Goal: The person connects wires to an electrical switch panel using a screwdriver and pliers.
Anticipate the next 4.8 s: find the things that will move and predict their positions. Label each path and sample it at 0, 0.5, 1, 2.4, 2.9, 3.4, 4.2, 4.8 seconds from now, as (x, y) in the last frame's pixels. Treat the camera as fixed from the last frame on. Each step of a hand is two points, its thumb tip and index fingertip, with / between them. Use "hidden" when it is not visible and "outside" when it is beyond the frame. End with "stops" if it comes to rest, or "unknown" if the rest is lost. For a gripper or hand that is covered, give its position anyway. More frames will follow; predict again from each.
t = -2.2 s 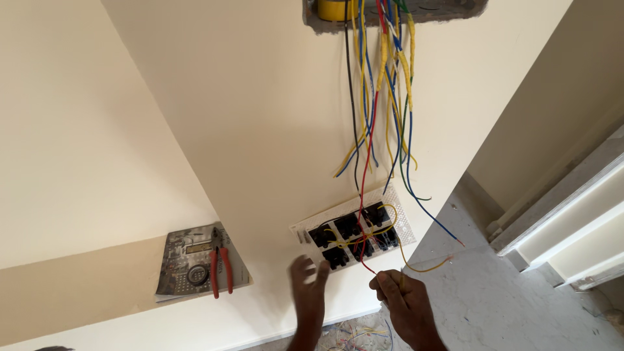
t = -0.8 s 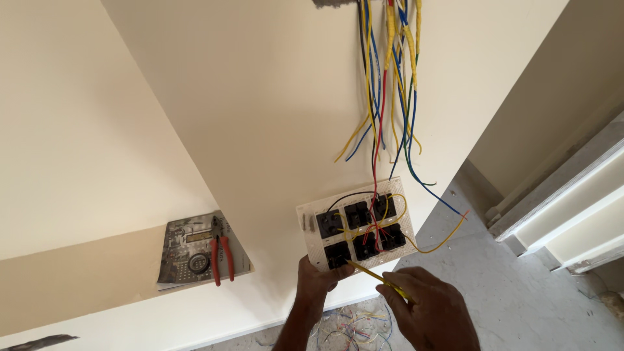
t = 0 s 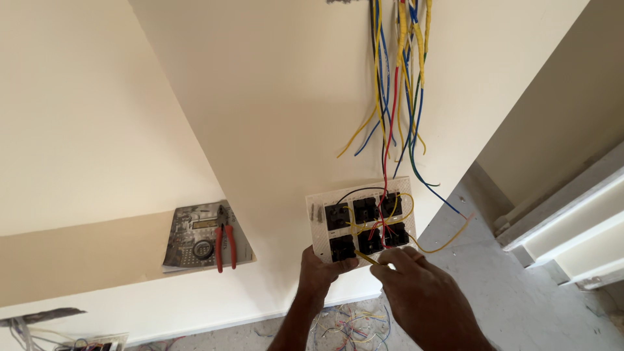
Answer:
white switch panel: (361, 227) (357, 230) (351, 228) (347, 232) (352, 232) (353, 234) (360, 240) (354, 238)
yellow screwdriver: (373, 262) (373, 265) (359, 264) (369, 273) (378, 271) (376, 273) (368, 235) (347, 248)
left hand: (358, 261)/(349, 252) (358, 266)/(349, 257) (351, 266)/(344, 255) (353, 270)/(343, 256) (356, 271)/(345, 258) (357, 272)/(346, 258) (354, 275)/(347, 264) (322, 246)/(329, 251)
right hand: (383, 284)/(376, 268) (377, 277)/(392, 275) (370, 277)/(386, 282) (364, 279)/(375, 272) (373, 280)/(388, 278) (372, 280)/(386, 275) (365, 256)/(370, 246) (371, 253)/(362, 245)

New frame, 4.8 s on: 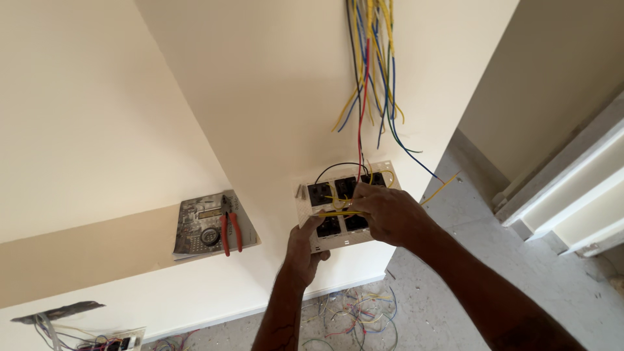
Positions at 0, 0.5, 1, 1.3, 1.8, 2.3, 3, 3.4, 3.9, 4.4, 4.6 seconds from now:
white switch panel: (348, 207) (352, 208) (355, 208) (351, 205) (341, 201) (342, 201) (340, 201) (340, 202) (339, 201) (335, 199) (333, 198)
yellow screwdriver: (341, 214) (333, 212) (334, 195) (323, 202) (328, 201) (372, 224) (362, 224) (345, 226) (348, 230) (339, 227) (340, 229)
right hand: (363, 216)/(355, 211) (363, 221)/(355, 211) (358, 216)/(354, 211) (351, 217)/(348, 212) (345, 217)/(345, 212) (376, 232)/(375, 220) (361, 228)/(370, 229) (356, 235)/(358, 227) (351, 239)/(359, 228) (345, 238)/(364, 236) (342, 239)/(363, 235)

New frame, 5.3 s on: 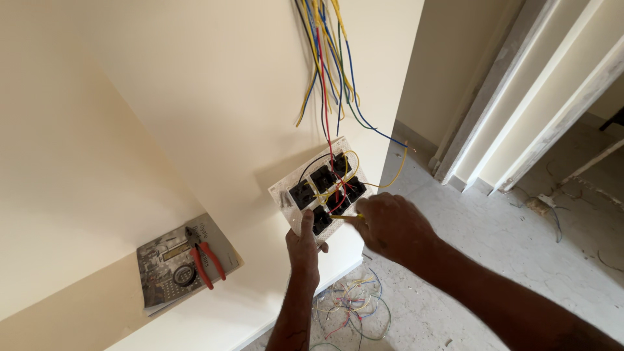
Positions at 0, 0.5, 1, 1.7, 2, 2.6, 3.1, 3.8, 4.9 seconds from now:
yellow screwdriver: (351, 217) (349, 221) (350, 223) (347, 223) (342, 225) (394, 102) (365, 32) (357, 220) (389, 192)
long blue wire: (359, 110) (359, 110) (359, 110) (359, 110) (359, 110) (359, 110) (368, 100) (328, 146) (322, 126)
short yellow wire: (391, 183) (391, 183) (391, 183) (391, 183) (391, 183) (391, 183) (391, 183) (391, 183) (375, 186)
left hand: (307, 210)/(317, 216) (309, 212)/(315, 216) (305, 214)/(309, 221) (306, 216)/(310, 223) (305, 216)/(310, 225) (306, 213)/(314, 224) (308, 223)/(301, 219) (342, 225)/(350, 211) (376, 174)/(377, 172)
right hand: (348, 221)/(368, 220) (353, 226)/(371, 224) (357, 229)/(373, 231) (353, 231)/(362, 222) (349, 233)/(366, 233) (373, 125)/(384, 120) (348, 60)/(352, 70) (350, 221)/(342, 216) (390, 196)/(383, 192)

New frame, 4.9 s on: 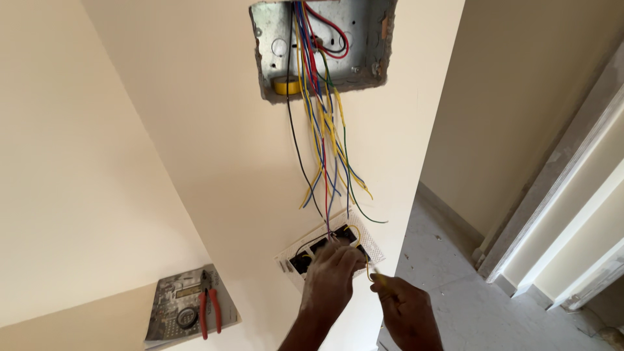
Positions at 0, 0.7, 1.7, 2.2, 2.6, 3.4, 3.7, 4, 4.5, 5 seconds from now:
yellow screwdriver: (378, 281) (382, 286) (401, 261) (390, 272) (399, 262) (381, 299) (388, 299) (394, 298) (408, 285) (408, 280)
long blue wire: (331, 200) (338, 211) (342, 212) (345, 212) (347, 211) (342, 211) stops
left hand: (359, 262)/(359, 260) (362, 271)/(377, 244) (366, 273)/(371, 271) (366, 275)/(374, 277) (379, 291)/(374, 277) (360, 272)/(365, 275) stops
right hand: (377, 286)/(374, 279) (391, 282)/(385, 271) (387, 273)/(386, 270) (386, 274)/(388, 273) (387, 273)/(394, 287) (380, 287)/(379, 270) (381, 279)/(382, 278) (375, 292)/(387, 271) (384, 281)/(378, 287) (384, 281)/(384, 280)

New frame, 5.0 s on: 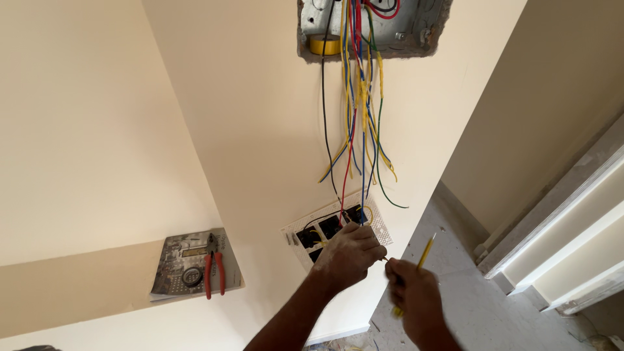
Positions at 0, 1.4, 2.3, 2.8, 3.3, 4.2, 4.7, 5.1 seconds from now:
white switch panel: (335, 233) (335, 233) (335, 233) (342, 237) (339, 252) (338, 256) stops
yellow screwdriver: (418, 266) (408, 266) (426, 263) (366, 290) (387, 265) (373, 253) (372, 244) (372, 246)
long blue wire: (363, 187) (358, 190) (366, 199) (381, 195) stops
short yellow wire: hidden hidden (378, 256) (401, 235) (401, 235) (401, 235) hidden hidden
left hand: (374, 255)/(379, 256) (367, 251)/(373, 252) (326, 265)/(289, 258) (330, 258)/(317, 256) (326, 256)/(308, 244) (301, 249)/(312, 247) (305, 244)/(314, 251) (306, 243)/(315, 247)
right hand: (394, 264)/(393, 264) (384, 260)/(381, 261) (391, 265)/(394, 255) (376, 311)/(372, 291) (387, 270)/(392, 264) (370, 254)/(382, 259) (370, 247)/(378, 249) (371, 248)/(382, 253)

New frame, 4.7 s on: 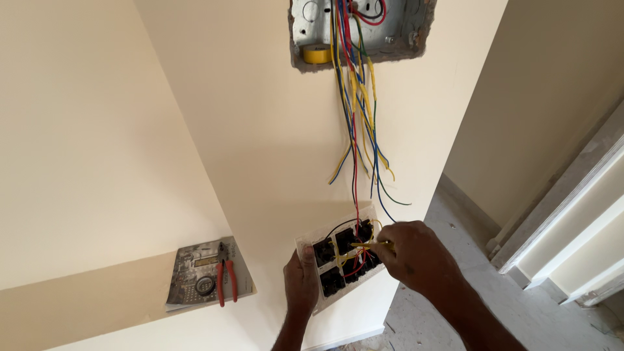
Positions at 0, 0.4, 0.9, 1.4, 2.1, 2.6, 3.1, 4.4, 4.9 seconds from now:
yellow screwdriver: (373, 244) (374, 246) (371, 245) (374, 245) (377, 249) (378, 248) (380, 248) (347, 258) (345, 258)
long blue wire: (378, 194) (378, 194) (378, 194) (378, 194) (378, 194) (378, 194) (378, 194) (347, 199) (348, 203)
left hand: (307, 247)/(318, 253) (308, 246)/(319, 250) (308, 244)/(318, 248) (310, 243)/(319, 248) (308, 243)/(315, 247) (310, 242)/(318, 246) (309, 243)/(319, 249) (313, 246)/(325, 253) (321, 251)/(328, 253)
right hand: (371, 247)/(381, 248) (373, 248)/(385, 252) (371, 245)/(384, 249) (376, 248)/(387, 249) (371, 251)/(377, 238) (374, 256)/(381, 248) (379, 251)/(387, 249) (362, 265)/(361, 249) (356, 265)/(360, 251)

